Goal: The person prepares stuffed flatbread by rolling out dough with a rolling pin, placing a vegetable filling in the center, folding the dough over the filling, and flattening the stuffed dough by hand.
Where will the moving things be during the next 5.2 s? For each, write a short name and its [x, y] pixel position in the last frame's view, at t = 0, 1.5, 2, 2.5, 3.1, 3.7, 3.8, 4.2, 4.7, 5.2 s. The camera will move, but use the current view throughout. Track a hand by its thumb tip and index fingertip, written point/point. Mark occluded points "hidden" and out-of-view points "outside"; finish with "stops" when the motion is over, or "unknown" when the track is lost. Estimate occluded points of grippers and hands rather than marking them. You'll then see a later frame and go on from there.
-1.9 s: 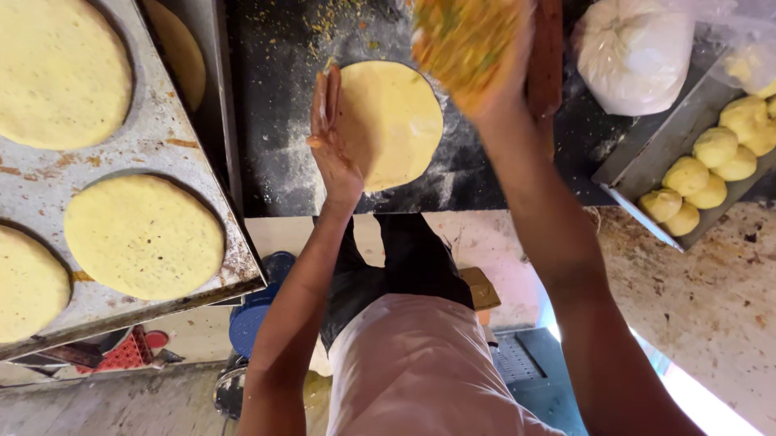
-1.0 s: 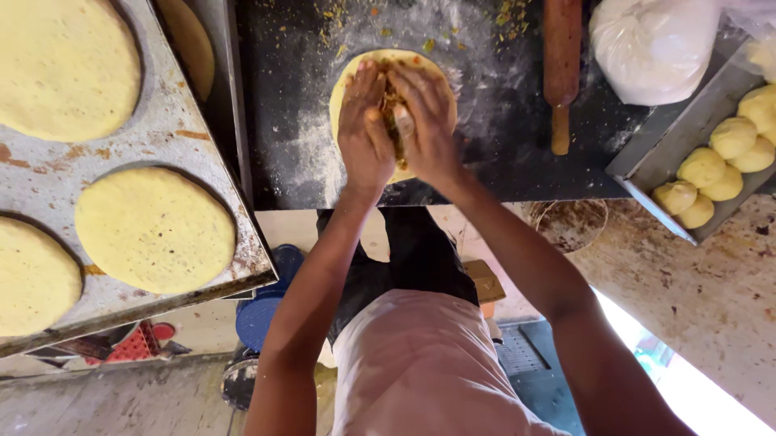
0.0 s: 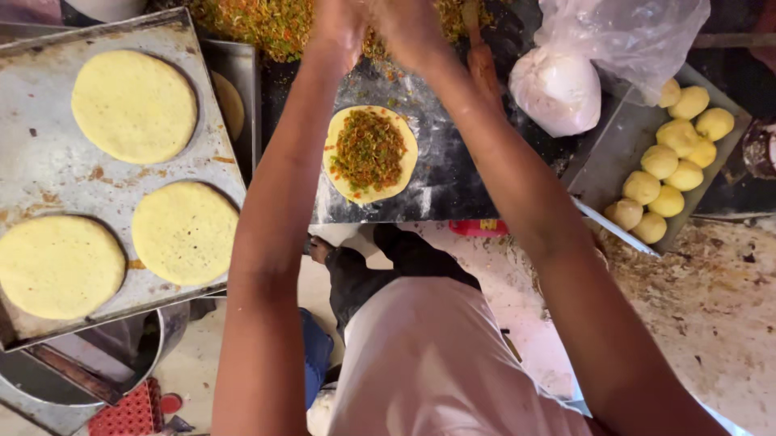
round yellow dough for stuffed flatbread: [370, 154] [367, 134] [372, 142] [373, 138] [373, 128] [372, 144] stops
handful of vegetable filling: [369, 150] [366, 130] [372, 139] [371, 132] [369, 121] [366, 151] [367, 154] [368, 146] [364, 161] [365, 162]
left hand: outside [317, 127]/[317, 123] [361, 135]/[360, 129] [370, 139]/[366, 128] [363, 133]/[361, 123] [363, 137]/[361, 128] [359, 135]/[350, 119] [361, 135]/[364, 128] [363, 130]/[368, 119] [366, 128]/[369, 119]
right hand: [373, 19]/outside [427, 133]/[426, 126] [376, 141]/[376, 133] [392, 138]/[370, 131] [397, 72]/[365, 61] [373, 115]/[360, 114] [389, 124]/[365, 122] [378, 103]/[370, 96] [399, 119]/[379, 109] [390, 130]/[381, 111]

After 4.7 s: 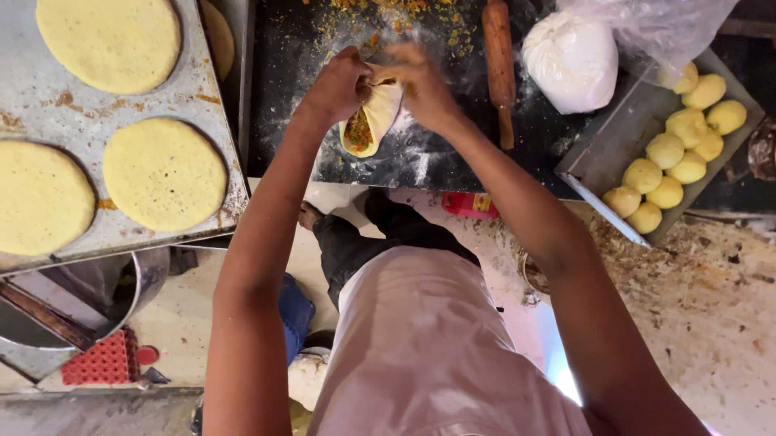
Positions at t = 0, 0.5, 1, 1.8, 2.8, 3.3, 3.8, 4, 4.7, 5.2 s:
round yellow dough for stuffed flatbread: [371, 109] [372, 111] [368, 106] [368, 100] [374, 90] [373, 91] [377, 88] [377, 91] [367, 96] [366, 96]
handful of vegetable filling: [360, 126] [361, 127] [359, 121] [365, 115] [388, 82] [384, 86] [392, 82] [394, 77] hidden hidden
left hand: [362, 91]/[369, 79] [366, 89]/[370, 79] [361, 74]/[359, 36] [351, 71]/[372, 44] [365, 102]/[360, 66] [368, 103]/[360, 65] [366, 104]/[362, 63] [366, 104]/[363, 64] [365, 104]/[371, 65] [367, 104]/[377, 70]
right hand: [404, 83]/[382, 69] [392, 95]/[384, 71] [383, 78]/[374, 65] [370, 76]/[371, 70] [384, 112]/[390, 101] [386, 92]/[387, 78] [374, 117]/[378, 79] [392, 107]/[384, 90] [398, 104]/[376, 89] [390, 106]/[377, 88]

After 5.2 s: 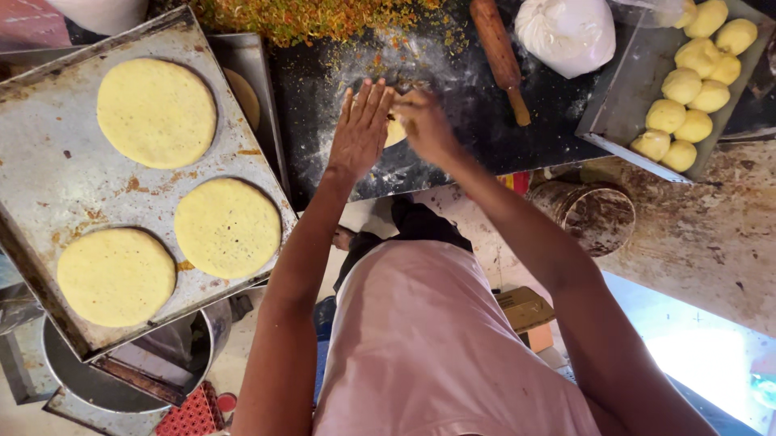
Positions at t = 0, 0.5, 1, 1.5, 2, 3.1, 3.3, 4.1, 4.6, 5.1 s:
round yellow dough for stuffed flatbread: [383, 116] [385, 116] [384, 116] [386, 113] [385, 113] [389, 116] [346, 127] [331, 172] [324, 185] [350, 195]
left hand: [385, 123]/[388, 91] [386, 122]/[388, 98] [386, 119]/[391, 93] [385, 115]/[385, 82] [369, 122]/[352, 84] [371, 120]/[350, 89] [312, 119]/[340, 105] [304, 178]/[318, 157] [299, 192]/[314, 171] [323, 192]/[345, 177]
right hand: [406, 120]/[392, 107] [417, 124]/[417, 104] [397, 120]/[393, 106] [389, 114]/[392, 108] [382, 118]/[382, 107] [409, 97]/[410, 90] [366, 114]/[353, 103] [371, 102]/[346, 66] [457, 172]/[419, 137] [433, 77]/[452, 27]

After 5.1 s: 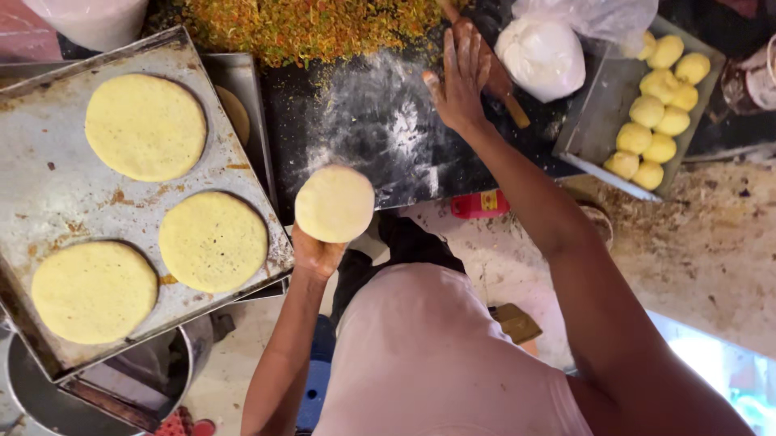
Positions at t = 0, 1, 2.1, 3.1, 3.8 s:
round yellow dough for stuffed flatbread: [335, 203] [405, 141] [384, 140] [374, 147] [374, 147]
left hand: [308, 200]/[331, 186] [342, 138]/[360, 129] [320, 138]/[346, 127] [299, 149]/[328, 128] [328, 196]/[337, 170]
right hand: [415, 92]/[432, 47] [399, 88]/[397, 67] [409, 113]/[412, 77] [385, 112]/[394, 71] [358, 103]/[353, 81]

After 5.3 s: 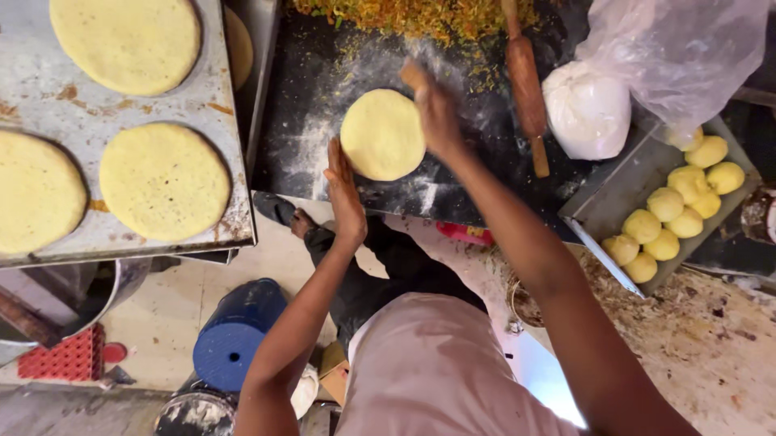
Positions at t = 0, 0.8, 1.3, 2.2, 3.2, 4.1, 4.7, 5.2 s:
round yellow dough for stuffed flatbread: [383, 134] [384, 124] [380, 139] [389, 126] [385, 137] [387, 146] [389, 141] [395, 147]
left hand: [324, 166]/[333, 136] [316, 145]/[339, 122] [290, 155]/[327, 125] [359, 165]/[334, 125] [295, 179]/[322, 155] [369, 202]/[336, 176] [368, 220]/[332, 203] [351, 219]/[322, 215]
right hand: [417, 91]/[415, 62] [400, 101]/[396, 73] [339, 115]/[351, 66] [350, 84]/[360, 39] [334, 134]/[333, 96] [346, 122]/[352, 78] [372, 128]/[378, 86] [352, 74]/[373, 28]

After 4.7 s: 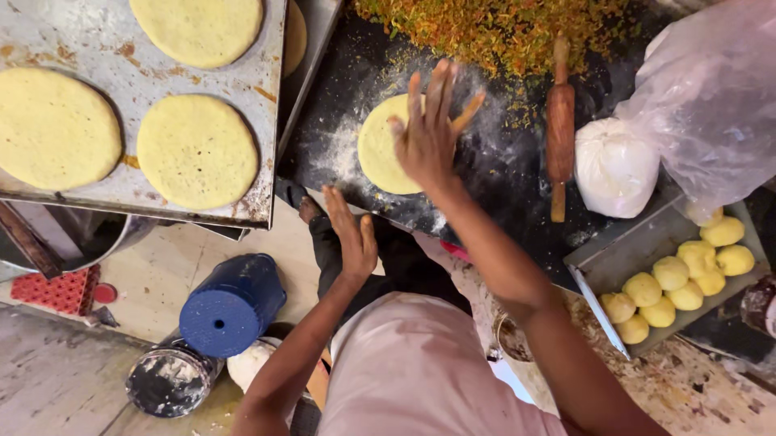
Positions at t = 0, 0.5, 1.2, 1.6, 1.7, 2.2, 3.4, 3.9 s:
round yellow dough for stuffed flatbread: [404, 144] [408, 151] [392, 162] [355, 222] [332, 207] outside outside outside
small rusty metal baking pan: [27, 240] [27, 240] [27, 240] [27, 240] [27, 240] [27, 240] [27, 240] outside
left hand: [366, 217]/[334, 192] [350, 212]/[322, 202] [349, 196]/[330, 186] [336, 226]/[338, 210] [310, 217]/[312, 198] outside [25, 250]/[20, 244] [48, 271]/[45, 266]
right hand: [390, 128]/[406, 88] [382, 70]/[414, 29] [402, 147]/[404, 121] [378, 206]/[370, 179] [360, 189]/[350, 161] outside [182, 72]/[178, 57] [21, 150]/[9, 143]

